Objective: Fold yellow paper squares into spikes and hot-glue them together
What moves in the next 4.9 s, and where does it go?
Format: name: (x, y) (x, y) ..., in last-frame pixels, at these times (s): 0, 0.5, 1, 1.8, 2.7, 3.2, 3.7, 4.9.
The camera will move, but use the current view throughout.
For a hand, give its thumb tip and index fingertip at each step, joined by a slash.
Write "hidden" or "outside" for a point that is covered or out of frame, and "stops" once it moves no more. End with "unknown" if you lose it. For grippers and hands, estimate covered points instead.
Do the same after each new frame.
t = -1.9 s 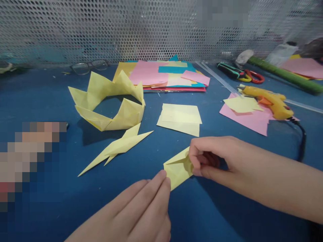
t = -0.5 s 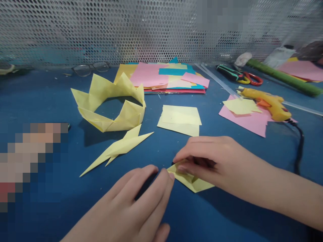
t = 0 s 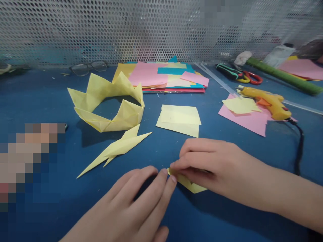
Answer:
small folded yellow paper spike: (191, 184) (189, 185) (190, 185) (192, 186) (191, 182) (191, 183) (191, 179) (181, 157)
left hand: (169, 212)/(175, 184) (166, 210)/(168, 179) (165, 208)/(167, 180) (168, 208)/(174, 178) (173, 217)/(180, 189) (174, 215)/(184, 184) (174, 218)/(185, 187) (167, 219)/(185, 215)
right hand: (179, 168)/(173, 175) (184, 170)/(183, 180) (187, 169)/(183, 182) (186, 178)/(193, 188) (188, 179)/(206, 188) (189, 180)/(201, 191) (196, 178)/(209, 191) (196, 174)/(185, 184)

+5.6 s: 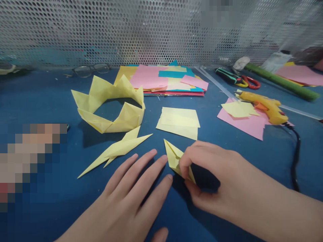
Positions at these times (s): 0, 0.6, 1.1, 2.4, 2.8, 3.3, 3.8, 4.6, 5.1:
small folded yellow paper spike: (176, 160) (176, 182) (173, 181) (175, 174) (175, 178) (175, 180) (174, 179) (169, 181) (168, 182)
left hand: (170, 214)/(173, 178) (153, 216)/(172, 201) (142, 219)/(166, 202) (154, 209)/(175, 195) (170, 229)/(173, 193) (165, 225)/(173, 204) (178, 226)/(182, 189) (160, 211)/(164, 204) (161, 195)/(157, 201)
right hand: (195, 179)/(187, 181) (193, 172)/(187, 183) (188, 171)/(178, 180) (187, 179)/(182, 188) (185, 180)/(190, 190) (188, 180)/(188, 191) (190, 180)/(186, 191) (183, 179)/(182, 189) (174, 187)/(176, 192)

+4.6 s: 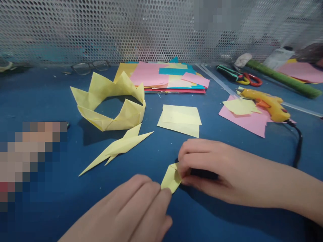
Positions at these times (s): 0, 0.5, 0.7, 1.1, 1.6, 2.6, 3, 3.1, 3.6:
small folded yellow paper spike: (172, 178) (170, 179) (169, 178) (170, 179) (171, 178) (168, 170) (169, 169) stops
left hand: (164, 208)/(167, 202) (164, 192)/(159, 199) (163, 197)/(161, 194) (163, 197)/(164, 185) (146, 201)/(158, 201) (151, 183)/(153, 194) (137, 189)/(159, 178) (139, 188)/(159, 187) (144, 182)/(158, 186)
right hand: (185, 177)/(185, 186) (177, 184)/(179, 189) (173, 186)/(178, 190) (173, 184)/(179, 190) (170, 186)/(183, 181) (171, 172)/(181, 179) (171, 171)/(184, 177) stops

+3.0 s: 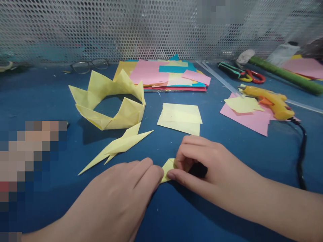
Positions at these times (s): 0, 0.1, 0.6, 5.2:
small folded yellow paper spike: (168, 169) (169, 168) (170, 168) (177, 167)
left hand: (136, 189)/(159, 177) (138, 187)/(158, 186) (143, 182)/(157, 185) (161, 226)/(186, 195)
right hand: (170, 171)/(184, 177) (170, 169)/(185, 176) (170, 169)/(184, 176) (181, 171)/(165, 164)

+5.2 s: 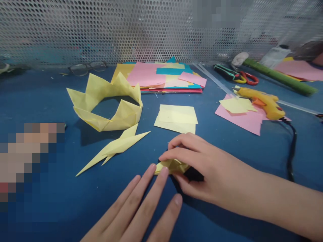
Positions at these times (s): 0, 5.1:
small folded yellow paper spike: (172, 166) (154, 173)
right hand: (176, 170)/(161, 163) (168, 180)/(173, 185)

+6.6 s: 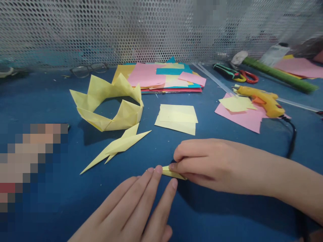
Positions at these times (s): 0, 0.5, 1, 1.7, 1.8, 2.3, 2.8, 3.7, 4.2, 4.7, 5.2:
small folded yellow paper spike: (173, 173) (174, 173) (172, 176) (182, 167) (182, 166) (181, 160) (179, 168) (176, 167) (175, 159) (173, 156) (170, 156)
left hand: (164, 216)/(174, 184) (162, 212)/(163, 177) (162, 205)/(163, 187) (152, 172)/(160, 185) (155, 172)/(155, 189) (152, 175)/(147, 193) (152, 177)/(143, 201) (158, 177)/(143, 197) (150, 174)/(145, 190) (154, 170)/(146, 188) (149, 175)/(141, 192)
right hand: (180, 171)/(182, 180) (177, 168)/(176, 169) (180, 172)/(165, 167) (184, 165)/(164, 154) (180, 162)/(163, 148) (165, 179)/(170, 174) (161, 181)/(164, 188) (169, 150)/(157, 175) (165, 182)/(170, 177) (169, 144)/(166, 150) unknown

